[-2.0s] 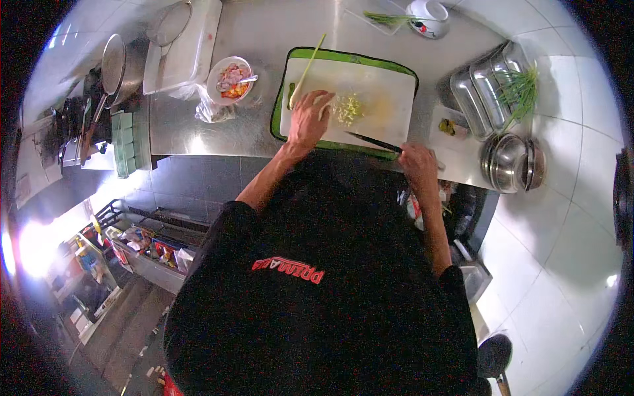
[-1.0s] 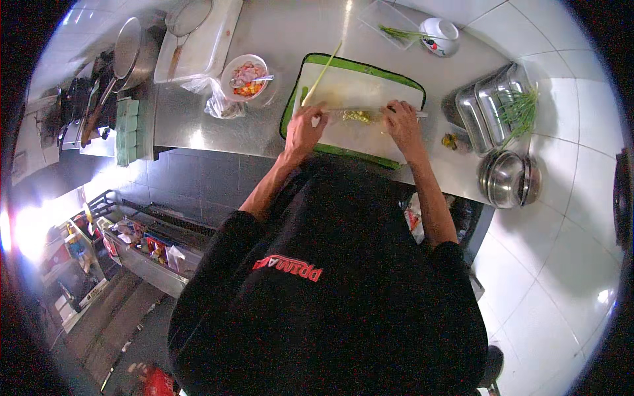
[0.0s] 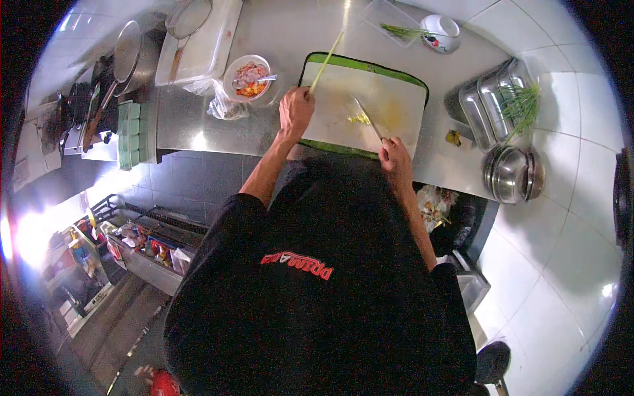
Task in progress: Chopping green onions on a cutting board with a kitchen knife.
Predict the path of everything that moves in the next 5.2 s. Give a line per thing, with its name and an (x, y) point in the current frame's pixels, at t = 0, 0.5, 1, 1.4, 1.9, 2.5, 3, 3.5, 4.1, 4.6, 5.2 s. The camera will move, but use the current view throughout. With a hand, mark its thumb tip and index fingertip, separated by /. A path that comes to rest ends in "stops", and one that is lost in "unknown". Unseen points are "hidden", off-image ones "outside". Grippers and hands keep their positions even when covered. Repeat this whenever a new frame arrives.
kitchen knife with dark handle: (375, 129) (392, 133) (376, 137) (368, 142) (366, 136) (364, 136) (367, 132) (361, 132) (372, 133) stops
long pale green stalk: (325, 65) (340, 47) (347, 35) hidden hidden hidden hidden hidden hidden hidden hidden
left hand: (311, 96)/(307, 92) (319, 58)/(318, 55) (406, 101)/(408, 98) (407, 135)/(419, 129) (403, 129)/(417, 126) (404, 127)/(416, 125) (402, 122)/(417, 121) (403, 122)/(421, 121) (396, 117)/(416, 113) (401, 114)/(422, 114) (399, 109)/(420, 106)
right hand: (383, 150)/(385, 139) (399, 151)/(402, 142) (371, 159)/(384, 134) (354, 161)/(375, 140) (351, 153)/(374, 134) (348, 154)/(371, 134) (351, 154)/(375, 131) (342, 150)/(366, 131) (363, 159)/(379, 131) (368, 162)/(378, 137) (368, 158)/(378, 130)

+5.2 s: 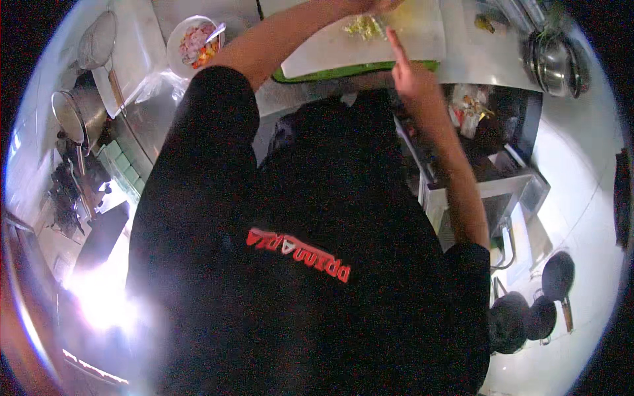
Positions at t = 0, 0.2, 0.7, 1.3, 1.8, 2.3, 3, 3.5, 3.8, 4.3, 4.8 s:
kitchen knife with dark handle: (387, 35) (400, 39) (410, 32) (395, 34) (377, 38) (380, 31) (406, 31) (397, 31) (396, 40) (387, 46) (381, 36)
left hand: outside outside outside outside outside outside outside outside (429, 2)/(445, 1) (418, 7)/(437, 7) (418, 10)/(436, 9)
right hand: (390, 67)/(390, 31) (405, 59)/(400, 26) (430, 56)/(414, 26) (406, 66)/(396, 30) (378, 73)/(390, 35) (384, 59)/(392, 27) (414, 60)/(411, 29) (397, 63)/(405, 32) (394, 66)/(409, 35) (377, 77)/(402, 45) (378, 64)/(393, 31)

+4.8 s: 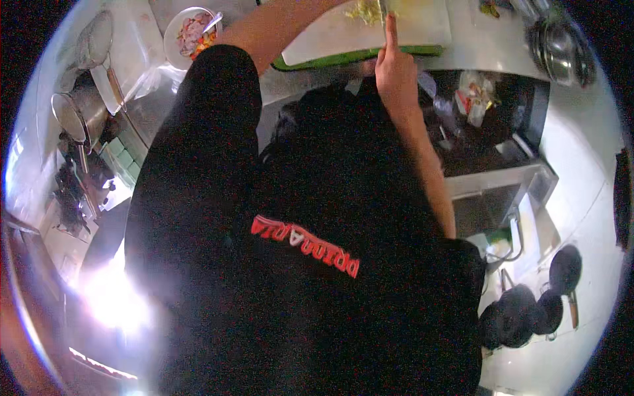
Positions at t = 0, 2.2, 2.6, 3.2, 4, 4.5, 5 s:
kitchen knife with dark handle: (384, 22) (365, 19) (360, 22) (363, 21) (351, 24) (348, 18) (372, 20)
right hand: (382, 50)/(396, 16) (359, 51)/(373, 10) (351, 55)/(370, 20) (352, 57)/(370, 19) (344, 55)/(365, 19) (340, 58)/(359, 21) (382, 48)/(375, 14)

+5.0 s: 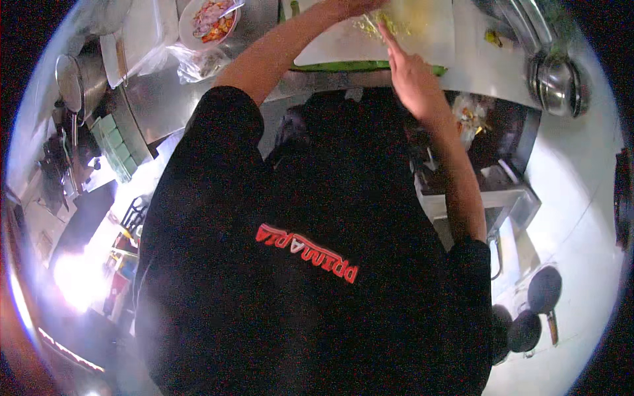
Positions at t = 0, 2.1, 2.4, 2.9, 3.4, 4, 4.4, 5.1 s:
kitchen knife with dark handle: (380, 34) (380, 30) (388, 29) (389, 30) (391, 28) (389, 17) (380, 13) (373, 8)
right hand: (387, 62)/(385, 28) (390, 59)/(385, 25) (400, 45)/(384, 15) (410, 54)/(394, 26) (424, 48)/(401, 24) (423, 26)/(396, 12) (416, 20)/(385, 10) (412, 8)/(380, 7)

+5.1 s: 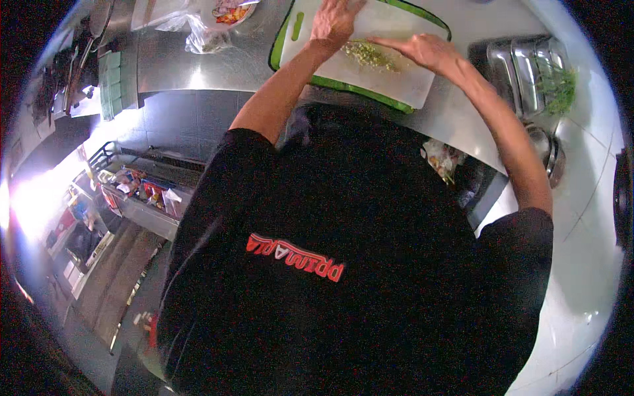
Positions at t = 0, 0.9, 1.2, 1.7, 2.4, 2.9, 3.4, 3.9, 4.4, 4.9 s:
kitchen knife with dark handle: (371, 41) (388, 77) (391, 82) (397, 86) (391, 88) (426, 95) (425, 85) (435, 81) (458, 79) (464, 79)
white plastic cutting board: (365, 48) (365, 48) (365, 48) (365, 48) (365, 48) (365, 48) (365, 48) (367, 44) (366, 43) (334, 54)
pile of chopped green onion: (371, 56) (371, 56) (371, 56) (371, 56) (371, 56) (371, 56) (371, 56) (371, 56) (368, 49) (346, 66)
left hand: (347, 9)/outside (355, 93)/(383, 80) (352, 77)/(379, 63) (352, 65)/(359, 53) (358, 85)/(385, 64) (354, 61)/(362, 50) (342, 44)/(344, 37) (300, 53)/(289, 41) (301, 34)/(288, 33) (271, 75)/(273, 78)
right hand: (406, 51)/(376, 41) (393, 86)/(394, 69) (398, 93)/(401, 73) (407, 110)/(405, 91) (400, 113)/(410, 108) (426, 115)/(434, 114) (418, 109)/(431, 111) (422, 91)/(430, 92) (431, 91)/(439, 97) (438, 86)/(450, 97)

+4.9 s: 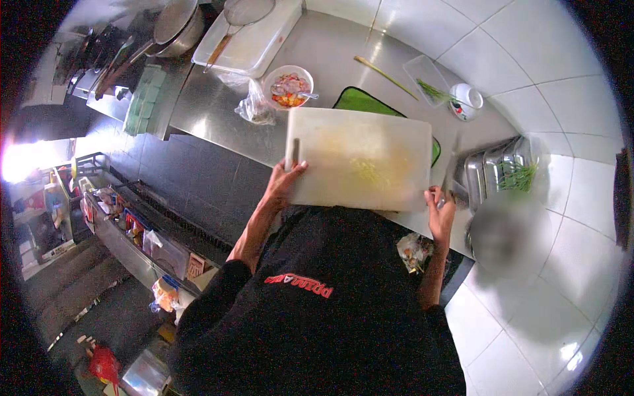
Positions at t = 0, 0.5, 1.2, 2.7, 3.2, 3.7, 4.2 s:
kitchen knife with dark handle: (446, 186) (332, 134) (317, 148) (311, 125) (315, 104) (279, 168) (305, 113)
white plastic cutting board: (359, 159) (243, 141) (244, 145) (242, 141) (239, 143) (234, 148) (234, 145)
pile of chopped green onion: (369, 172) (248, 141) (253, 143) (264, 114) (287, 83) stops
left hand: (305, 163)/(302, 165) (216, 181)/(216, 188) (216, 185)/(217, 198) (210, 170)/(207, 182) (201, 174)/(198, 187) (197, 175)/(193, 184) (195, 169)/(190, 179)
right hand: (427, 191)/(434, 199) (342, 152)/(358, 150) (333, 154)/(342, 147) (325, 135)/(336, 135) (327, 109)/(343, 117) (298, 175)/(309, 173) (315, 127)/(327, 132)

